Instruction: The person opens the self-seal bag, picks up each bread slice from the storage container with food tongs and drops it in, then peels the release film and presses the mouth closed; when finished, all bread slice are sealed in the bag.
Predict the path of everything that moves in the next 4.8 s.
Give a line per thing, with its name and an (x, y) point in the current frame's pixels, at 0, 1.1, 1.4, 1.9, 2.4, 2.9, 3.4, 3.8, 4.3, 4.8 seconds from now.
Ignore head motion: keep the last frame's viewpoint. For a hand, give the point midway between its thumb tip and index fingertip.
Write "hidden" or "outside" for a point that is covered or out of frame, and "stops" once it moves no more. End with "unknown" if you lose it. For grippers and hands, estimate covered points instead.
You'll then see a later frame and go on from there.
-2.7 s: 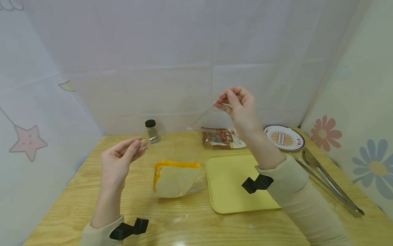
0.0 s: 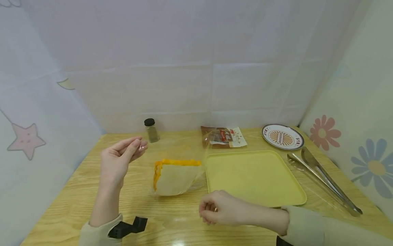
thin clear release film strip: (224, 220) (196, 231) stops
left hand: (136, 140) (136, 140) (136, 139) (136, 140) (137, 140) (133, 141) (133, 143) (133, 146) (133, 148) (133, 151)
right hand: (196, 217) (169, 216) (175, 171) (209, 131) (200, 140) (200, 137) (201, 138) (203, 139) (204, 141) (206, 143)

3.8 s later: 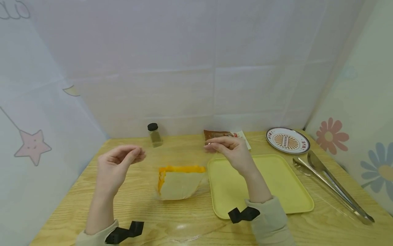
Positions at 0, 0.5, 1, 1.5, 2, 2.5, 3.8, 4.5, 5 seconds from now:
left hand: (135, 151) (135, 153) (135, 156) (136, 160) (134, 160) (134, 159) (140, 151) stops

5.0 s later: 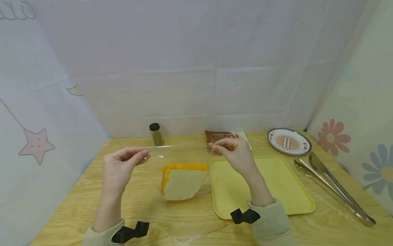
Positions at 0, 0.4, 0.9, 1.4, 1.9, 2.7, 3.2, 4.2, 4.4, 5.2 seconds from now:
clear self-seal bag with bread slices: (182, 171) (181, 171) (182, 171) (182, 172) (182, 172) (182, 171) (181, 171) (178, 173) (180, 179) (179, 212)
left hand: (141, 151) (141, 150) (141, 150) (141, 150) (141, 150) (140, 150) (138, 150) (131, 149) (132, 153) (132, 177)
right hand: (208, 147) (201, 145) (179, 150) (161, 153) (154, 154) (173, 152) (194, 150) (205, 146) (209, 151) (205, 173)

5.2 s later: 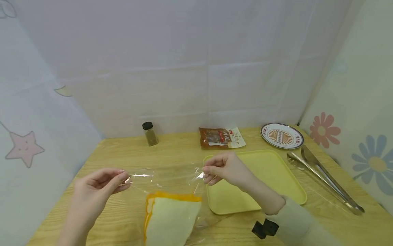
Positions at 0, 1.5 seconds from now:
clear self-seal bag with bread slices: (171, 208) (168, 192)
left hand: (123, 175) (141, 159)
right hand: (197, 170) (193, 157)

